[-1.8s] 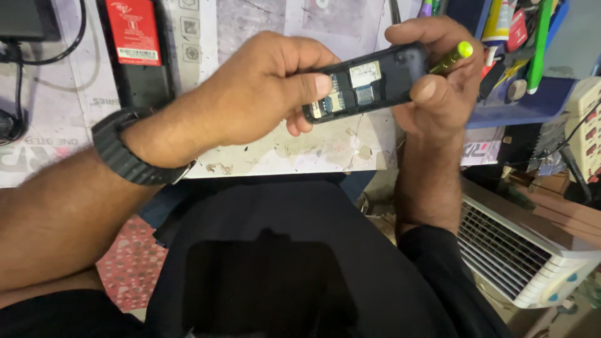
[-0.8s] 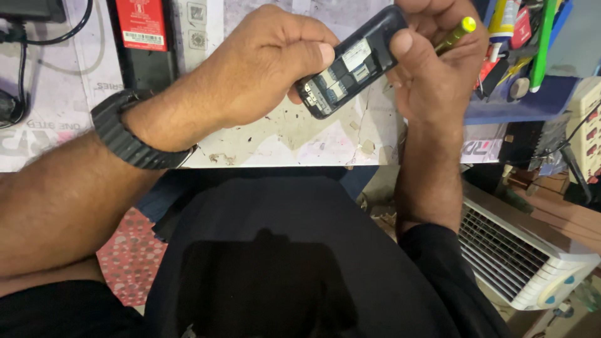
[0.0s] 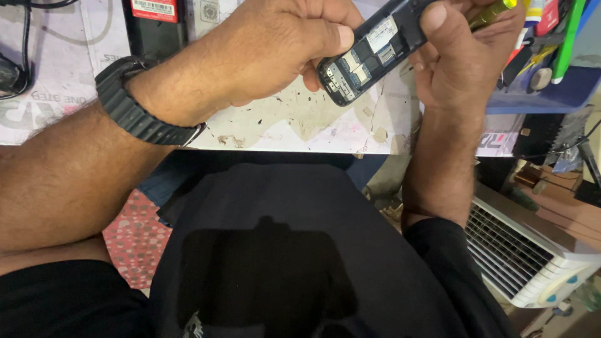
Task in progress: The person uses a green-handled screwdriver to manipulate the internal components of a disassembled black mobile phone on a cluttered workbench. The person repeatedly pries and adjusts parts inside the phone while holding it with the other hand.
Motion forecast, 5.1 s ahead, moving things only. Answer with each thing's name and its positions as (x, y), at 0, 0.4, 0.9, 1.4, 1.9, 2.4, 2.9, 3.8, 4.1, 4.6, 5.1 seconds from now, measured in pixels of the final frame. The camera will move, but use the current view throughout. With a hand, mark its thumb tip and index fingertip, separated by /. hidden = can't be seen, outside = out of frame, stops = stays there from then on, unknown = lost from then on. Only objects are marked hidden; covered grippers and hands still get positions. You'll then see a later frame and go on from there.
black mobile phone with open back: (376, 45) (378, 46) (381, 45) (378, 46) (372, 48) (356, 30) (360, 39) (337, 43) (344, 37) stops
green-handled screwdriver: (490, 13) (488, 14) (485, 15) (490, 14) (488, 11) (471, 10) (436, 25) (459, 3) outside outside outside
left hand: (346, 36)/(364, 53) (347, 35)/(365, 53) (349, 43)/(364, 57) (345, 35)/(361, 50) (340, 34)/(357, 52) (343, 33)/(323, 20) unknown
right hand: (438, 14)/(446, 14) (437, 15)/(449, 2) (441, 12)/outside (443, 17)/(459, 1) (437, 15)/(449, 6) outside/(436, 17) (370, 42)/(383, 20) (460, 1)/outside outside outside outside

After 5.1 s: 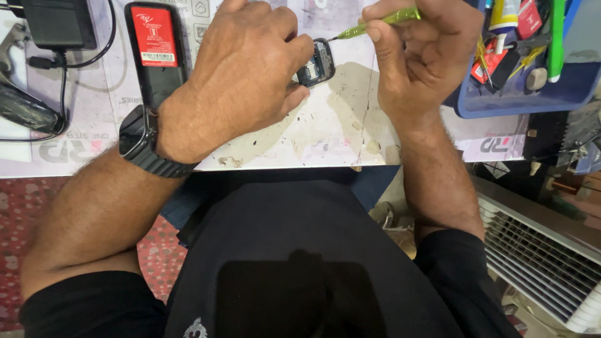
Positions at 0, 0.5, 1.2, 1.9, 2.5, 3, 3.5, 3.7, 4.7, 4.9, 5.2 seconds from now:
black mobile phone with open back: (313, 64) (312, 65) (315, 66) (318, 58) (314, 50) (319, 59) stops
green-handled screwdriver: (376, 24) (375, 23) (354, 37) (366, 20) (358, 11) (362, 26) (363, 22) (354, 26) (360, 19) (359, 18) (355, 20)
left hand: (305, 91)/(292, 61) (307, 91)/(293, 59) (307, 94)/(295, 63) (315, 85)/(312, 44) (312, 79)/(305, 38) (312, 88)/(304, 52) (312, 86)/(305, 49) (312, 86)/(306, 46) (312, 88)/(306, 48) (314, 93)/(304, 51) (314, 93)/(303, 51)
right hand: (373, 25)/(421, 1) (371, 26)/(419, 1) (344, 37)/(376, 20) (356, 13)/outside outside (361, 16)/(374, 2) (366, 17)/(371, 10) (360, 16)/(368, 16) (360, 15)/(373, 2) (356, 12)/outside (351, 15)/outside

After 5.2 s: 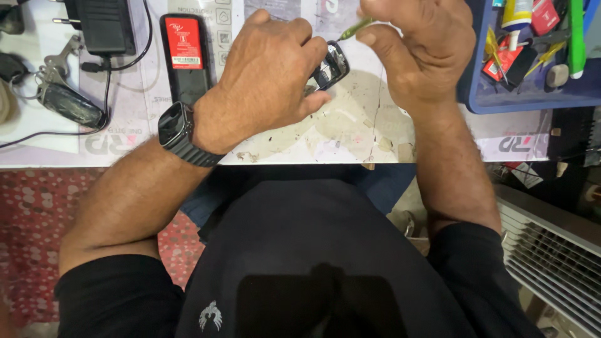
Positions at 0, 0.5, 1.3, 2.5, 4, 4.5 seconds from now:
black mobile phone with open back: (325, 69) (325, 69) (323, 69) (324, 66) (303, 87) (293, 74)
left hand: (325, 98)/(313, 59) (326, 97)/(313, 59) (325, 97)/(313, 57) (327, 92)/(312, 52) (318, 51)/(322, 28) (326, 21)/(316, 18)
right hand: (354, 23)/(365, 5) (359, 21)/(370, 3) (354, 21)/(365, 1) (374, 2)/outside (361, 12)/(363, 8) (328, 76)/(351, 51)

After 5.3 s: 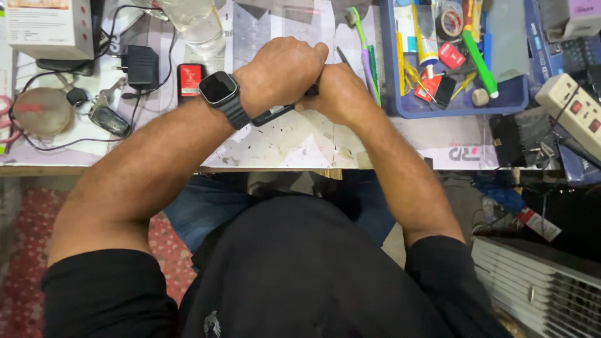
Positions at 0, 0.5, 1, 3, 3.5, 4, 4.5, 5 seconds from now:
black mobile phone with open back: (284, 106) (282, 108) (284, 112) (292, 118) (292, 118) (303, 120) (304, 133) (306, 138)

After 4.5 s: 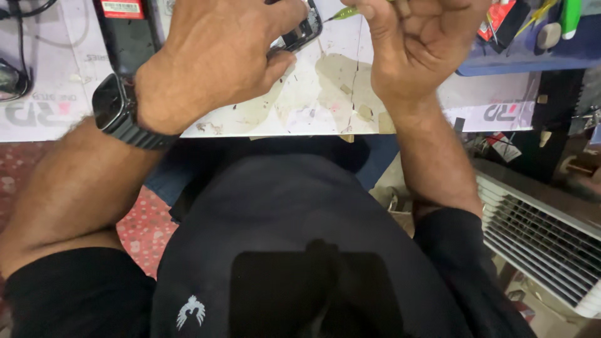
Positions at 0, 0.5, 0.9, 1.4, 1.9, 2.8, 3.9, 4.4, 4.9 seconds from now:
black mobile phone with open back: (293, 34) (295, 41) (294, 42) (291, 40) (284, 53) (277, 61) (277, 55) (285, 48) (291, 29)
green-handled screwdriver: (355, 10) (356, 13) (365, 12) (364, 9) (390, 14) (423, 34) (380, 23) (355, 21) (341, 33)
left hand: (288, 56)/(289, 25) (290, 58)/(294, 22) (292, 61)/(294, 22) (286, 61)/(290, 20) (282, 61)/(287, 21) (289, 60)/(290, 4) (288, 55)/(287, 9) (284, 59)/(276, 21) (288, 62)/(280, 9)
right hand: (374, 1)/outside (368, 4)/outside (359, 7)/outside (368, 6)/outside (393, 13)/outside (442, 38)/(508, 20) (369, 32)/outside (345, 24)/(376, 5) (344, 30)/(363, 18)

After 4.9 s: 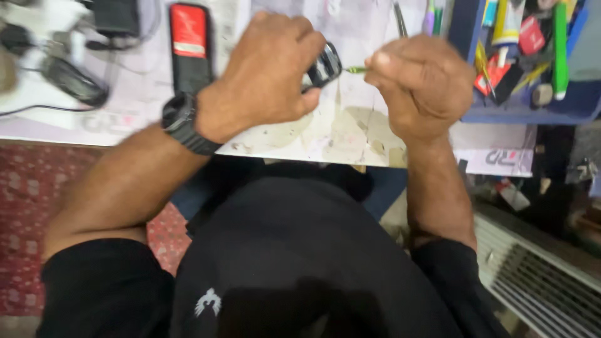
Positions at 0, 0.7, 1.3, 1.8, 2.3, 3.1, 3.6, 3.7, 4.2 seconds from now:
green-handled screwdriver: (361, 69) (363, 63) (365, 56) (358, 63) (369, 65) (365, 65) (369, 61) (372, 57) (369, 64)
right hand: (362, 68)/(377, 59) (361, 59)/(378, 42) (364, 53)/(377, 34) (372, 50)/(378, 34) (371, 59)/(375, 45) (372, 56)/(375, 50) (370, 58)/(378, 51) (369, 55)/(377, 48) (370, 56)/(371, 48)

